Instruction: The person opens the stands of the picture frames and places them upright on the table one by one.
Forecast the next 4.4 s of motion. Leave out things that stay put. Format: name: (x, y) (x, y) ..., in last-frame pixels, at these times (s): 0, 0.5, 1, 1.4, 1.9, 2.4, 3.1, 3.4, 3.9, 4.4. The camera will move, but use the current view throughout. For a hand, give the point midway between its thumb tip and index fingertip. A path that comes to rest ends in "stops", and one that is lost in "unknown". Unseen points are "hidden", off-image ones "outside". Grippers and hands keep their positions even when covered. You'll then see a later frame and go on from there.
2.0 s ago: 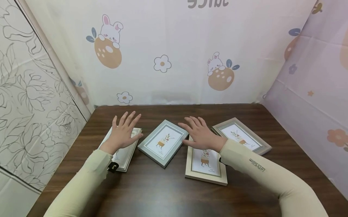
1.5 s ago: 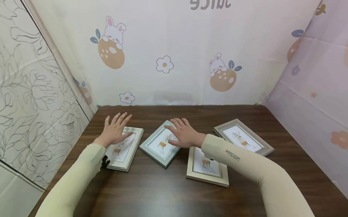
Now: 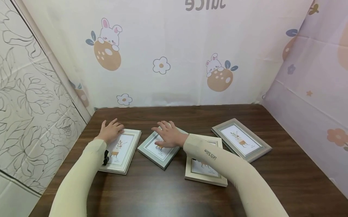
white picture frame: (118, 150) (117, 149) (115, 148) (114, 147) (115, 146) (114, 143) (128, 136) (139, 136) (153, 134) (156, 128)
left hand: (128, 131) (127, 130) (123, 126) (120, 123) (118, 120) (118, 116) (141, 108) (155, 108) (166, 108) (166, 110)
right hand: (158, 136) (160, 133) (166, 129) (171, 126) unknown

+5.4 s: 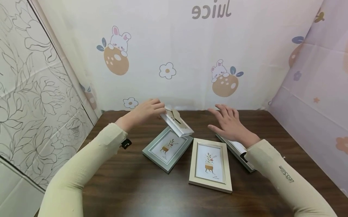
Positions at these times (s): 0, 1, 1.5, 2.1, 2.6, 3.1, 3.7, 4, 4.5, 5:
white picture frame: (177, 122) (181, 121) (182, 122) (185, 124) stops
left hand: (169, 118) (170, 121) (171, 121) (173, 122) stops
right hand: (215, 118) (213, 117) (204, 112) (195, 110) (194, 110) (196, 108) (200, 106) stops

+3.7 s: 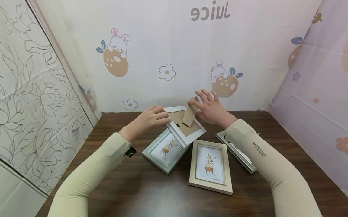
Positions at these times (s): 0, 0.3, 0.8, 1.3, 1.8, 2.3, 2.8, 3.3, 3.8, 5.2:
white picture frame: (183, 124) (184, 125) (184, 125) (184, 124) (183, 123) (180, 122) (178, 120) (177, 118) (173, 114) (167, 125)
left hand: (173, 125) (174, 125) (174, 124) (174, 124) (174, 123) (170, 121) (169, 120) (169, 116) (168, 111) (168, 106)
right hand: (199, 107) (200, 107) (200, 107) (200, 107) (206, 106) (219, 112) (222, 115) (221, 116) (222, 116) (216, 122)

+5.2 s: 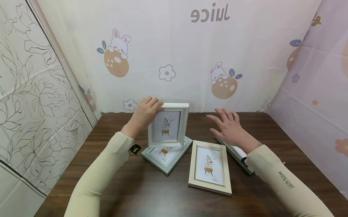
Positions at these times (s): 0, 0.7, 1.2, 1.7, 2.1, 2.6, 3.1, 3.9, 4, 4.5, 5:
white picture frame: (167, 125) (168, 128) (172, 128) (174, 127) (175, 123) (177, 114) (177, 108) (171, 111) stops
left hand: (168, 106) (168, 108) (172, 107) (175, 106) (176, 103) (178, 95) (178, 90) (173, 95) stops
right hand: (215, 123) (211, 127) (202, 126) (198, 125) (199, 121) (200, 112) (197, 107) (190, 110) stops

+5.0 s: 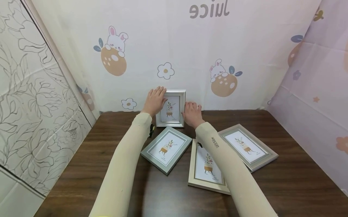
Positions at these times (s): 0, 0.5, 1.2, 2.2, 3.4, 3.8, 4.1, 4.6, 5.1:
pale blue-green picture frame: (166, 148) (166, 148) (166, 148) (166, 148) (166, 148) (166, 149) (166, 148) (164, 145) (162, 142)
left hand: (171, 93) (172, 94) (172, 95) (174, 105) (170, 131) (170, 131) (170, 131) (172, 128) (172, 124)
right hand: (189, 108) (190, 110) (190, 111) (195, 115) (198, 125) (199, 125) (199, 125) (203, 121) (207, 120)

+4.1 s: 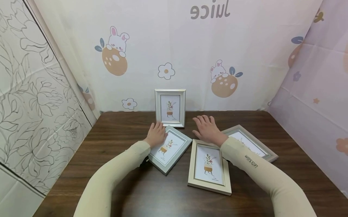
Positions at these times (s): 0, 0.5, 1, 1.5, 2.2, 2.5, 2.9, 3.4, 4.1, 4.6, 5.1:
pale blue-green picture frame: (166, 148) (164, 145) (162, 142) (161, 138) (161, 131) (161, 130) (161, 131) (164, 132) (180, 131) (183, 130) (183, 129)
left hand: (170, 131) (172, 128) (173, 124) (174, 122) (177, 118) (178, 116) (179, 118) (182, 124) (181, 129) (180, 132) (179, 133)
right hand: (199, 125) (204, 121) (207, 121) (210, 121) (211, 120) (211, 122) (213, 124) (214, 128) (216, 127) (220, 126) (221, 125)

